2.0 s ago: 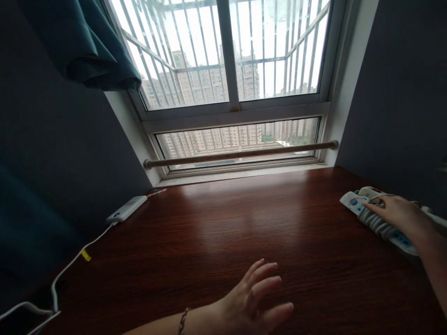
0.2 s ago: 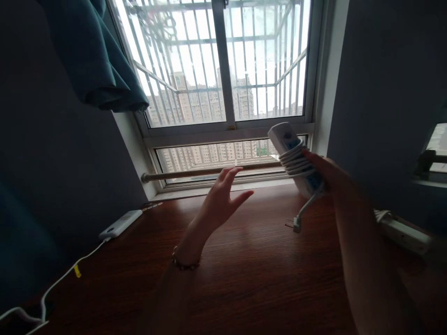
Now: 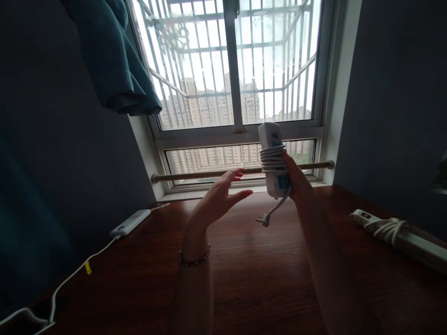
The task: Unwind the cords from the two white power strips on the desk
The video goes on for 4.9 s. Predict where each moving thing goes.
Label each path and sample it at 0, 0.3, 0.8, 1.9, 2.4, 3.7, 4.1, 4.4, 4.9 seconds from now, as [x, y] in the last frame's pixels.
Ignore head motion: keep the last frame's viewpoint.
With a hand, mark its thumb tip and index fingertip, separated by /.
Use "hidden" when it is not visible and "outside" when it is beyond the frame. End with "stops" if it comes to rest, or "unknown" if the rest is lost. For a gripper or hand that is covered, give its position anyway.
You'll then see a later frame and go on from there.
white power strip with blue sockets: [290, 170] [271, 175] [239, 183] [251, 173] [258, 174] [261, 177] [264, 179] [246, 174] [229, 171]
left hand: [252, 190]/[245, 170] [232, 168]/[237, 171] [243, 186]/[239, 172] [254, 189]/[251, 183] [260, 193]/[256, 185] [268, 183]/[263, 180] [271, 185]/[265, 181] [248, 174]/[251, 176] [227, 173]/[235, 178]

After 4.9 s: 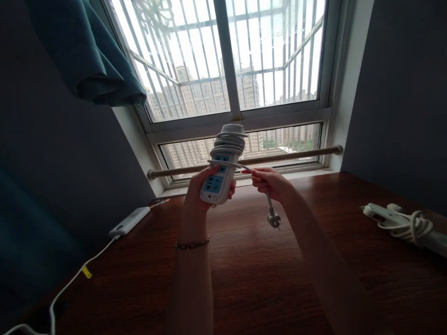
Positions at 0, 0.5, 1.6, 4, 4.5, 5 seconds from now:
white power strip with blue sockets: [223, 164] [249, 169] [251, 169] [251, 185] [272, 198] [299, 215]
left hand: [221, 166]/[232, 171] [251, 171]/[252, 170] [257, 178]/[254, 172] [251, 167]/[255, 174] unknown
right hand: [251, 170]/[244, 173] [257, 163]/[253, 158] [270, 155]/[258, 160] [263, 164]/[253, 165] unknown

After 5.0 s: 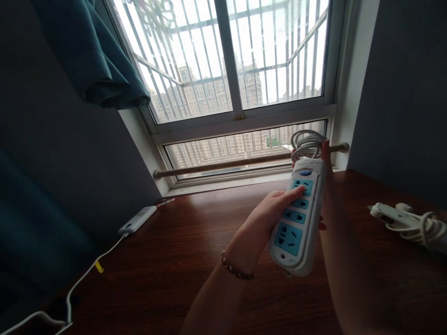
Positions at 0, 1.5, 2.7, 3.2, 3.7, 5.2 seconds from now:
white power strip with blue sockets: [299, 216] [215, 220] [232, 219] [219, 231] [230, 233] [238, 222]
left hand: [298, 185]/[308, 200] [216, 214]/[217, 191] [222, 174]/[218, 174] [209, 185]/[202, 184] [234, 181]/[226, 186] [243, 182]/[239, 180]

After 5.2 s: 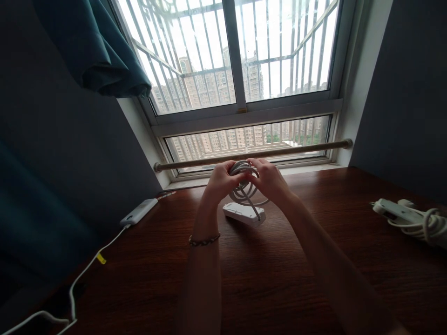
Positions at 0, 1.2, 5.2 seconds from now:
white power strip with blue sockets: [244, 214] [237, 215] [192, 206]
left hand: [250, 174]/[246, 172] [239, 167]/[244, 166] [200, 209]/[199, 200]
right hand: [245, 174]/[246, 161] [252, 158]/[257, 163] [265, 171]/[275, 170]

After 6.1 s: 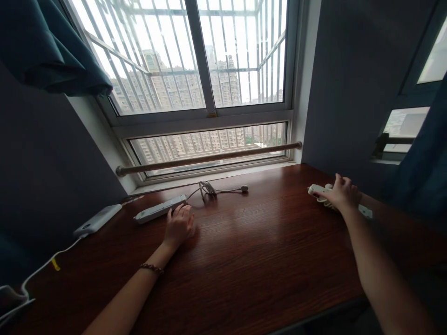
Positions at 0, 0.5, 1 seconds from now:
off-white power strip with red switch: [339, 200] [340, 194] [269, 140]
left hand: [193, 216]/[192, 208] [194, 216]/[193, 209] [219, 168]/[221, 168]
right hand: [315, 191]/[337, 175] [319, 192]/[330, 178] [273, 133]/[282, 133]

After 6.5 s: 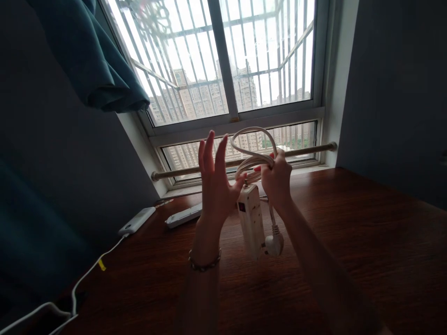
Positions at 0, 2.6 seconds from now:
off-white power strip with red switch: [251, 220] [230, 229]
left hand: [247, 175]/[230, 142] [212, 168]/[205, 176]
right hand: [266, 163]/[268, 158] [224, 188]/[235, 173]

